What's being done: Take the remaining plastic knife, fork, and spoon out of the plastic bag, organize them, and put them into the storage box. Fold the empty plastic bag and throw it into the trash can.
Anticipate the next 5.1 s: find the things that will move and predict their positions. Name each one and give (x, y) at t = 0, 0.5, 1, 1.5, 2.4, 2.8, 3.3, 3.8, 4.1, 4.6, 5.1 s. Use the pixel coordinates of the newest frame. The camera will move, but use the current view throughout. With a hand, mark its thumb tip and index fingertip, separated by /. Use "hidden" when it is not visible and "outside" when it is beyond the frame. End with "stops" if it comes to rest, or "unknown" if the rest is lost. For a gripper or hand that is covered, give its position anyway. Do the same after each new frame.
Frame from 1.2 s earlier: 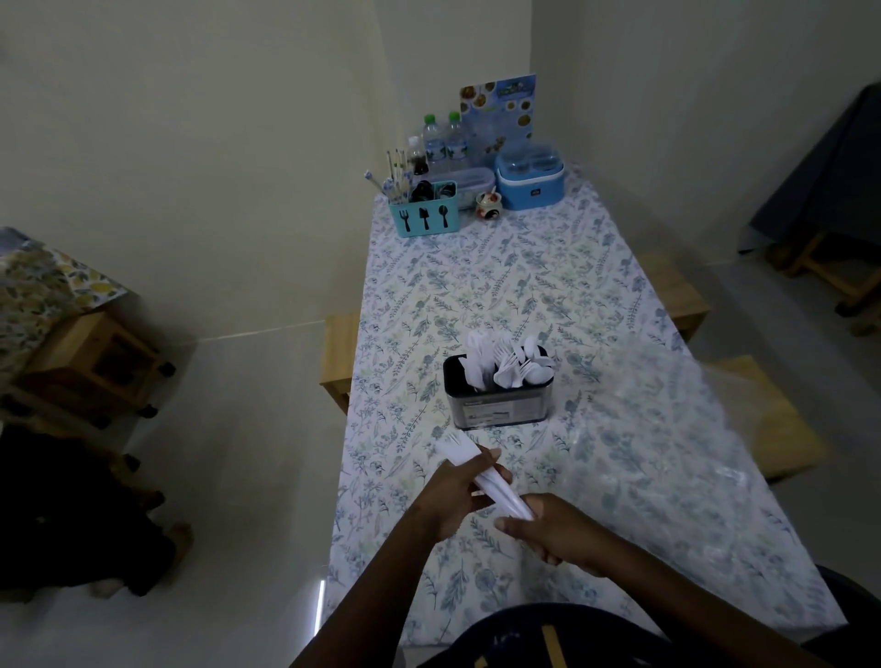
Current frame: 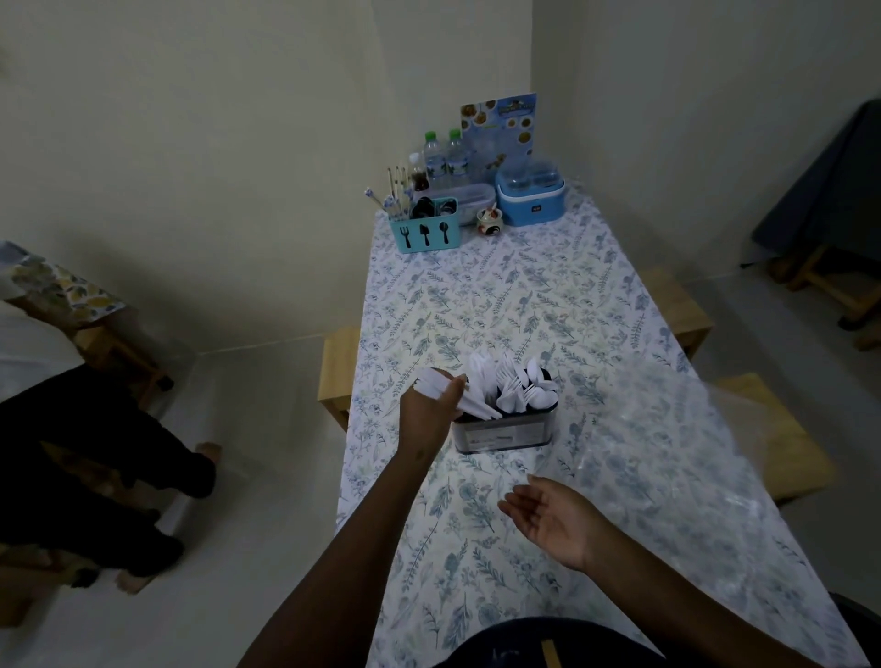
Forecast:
bundle of white plastic knives: (456, 395) (477, 387) (477, 396) stops
clear plastic bag: (670, 468) (670, 468) (670, 468) (670, 468) (659, 529) (631, 525) (667, 515) (684, 507) (698, 499) (704, 507) (737, 534)
left hand: (461, 381)/(461, 391) (496, 386)/(481, 387) (489, 400)/(480, 395) (536, 503)/(525, 476) (525, 545)/(501, 513) (528, 533)/(504, 490) (653, 507)/(631, 471) (661, 514)/(666, 495) (657, 534)/(631, 498) (627, 542)/(588, 498) (658, 558)/(638, 509)
right hand: (521, 478)/(511, 492) (526, 479)/(518, 489) (545, 485)/(538, 494) (640, 577)/(629, 543) (585, 566)/(576, 533) (594, 562)/(606, 530) (659, 517)/(640, 523) (699, 537)/(705, 547) (729, 537)/(728, 544) (718, 561)/(730, 550) (731, 596)/(746, 564)

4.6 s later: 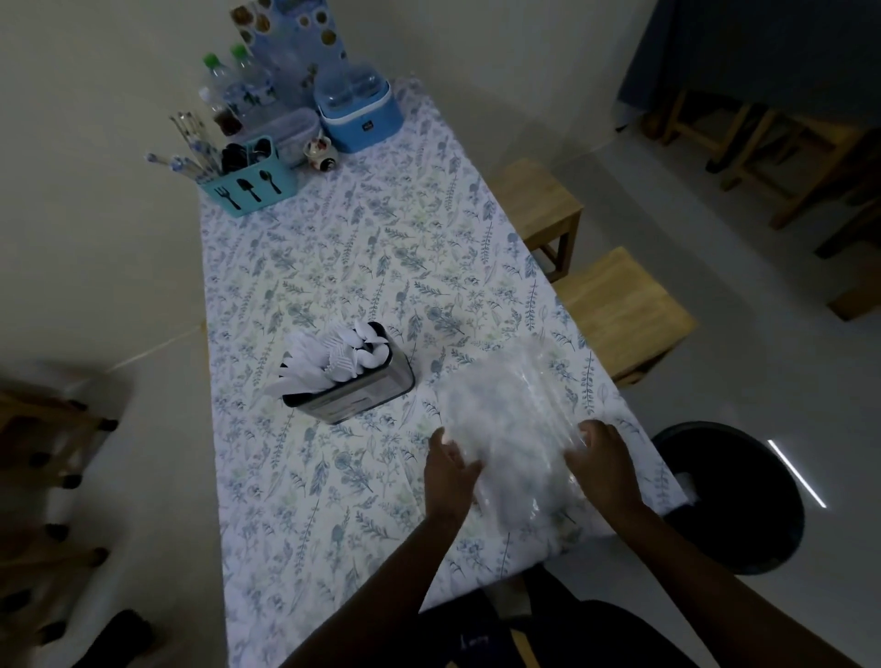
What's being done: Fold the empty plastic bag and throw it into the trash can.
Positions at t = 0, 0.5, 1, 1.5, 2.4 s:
clear plastic bag: (509, 434) (515, 465) (748, 526) outside (748, 485)
left hand: (487, 464)/(452, 433) (498, 481)/(483, 437) (650, 536)/(642, 464) (757, 506)/(756, 483) (664, 502)/(664, 496)
right hand: (564, 456)/(573, 443) (557, 496)/(579, 456) (762, 568)/(783, 547) (848, 566)/(867, 563) (725, 543)/(721, 543)

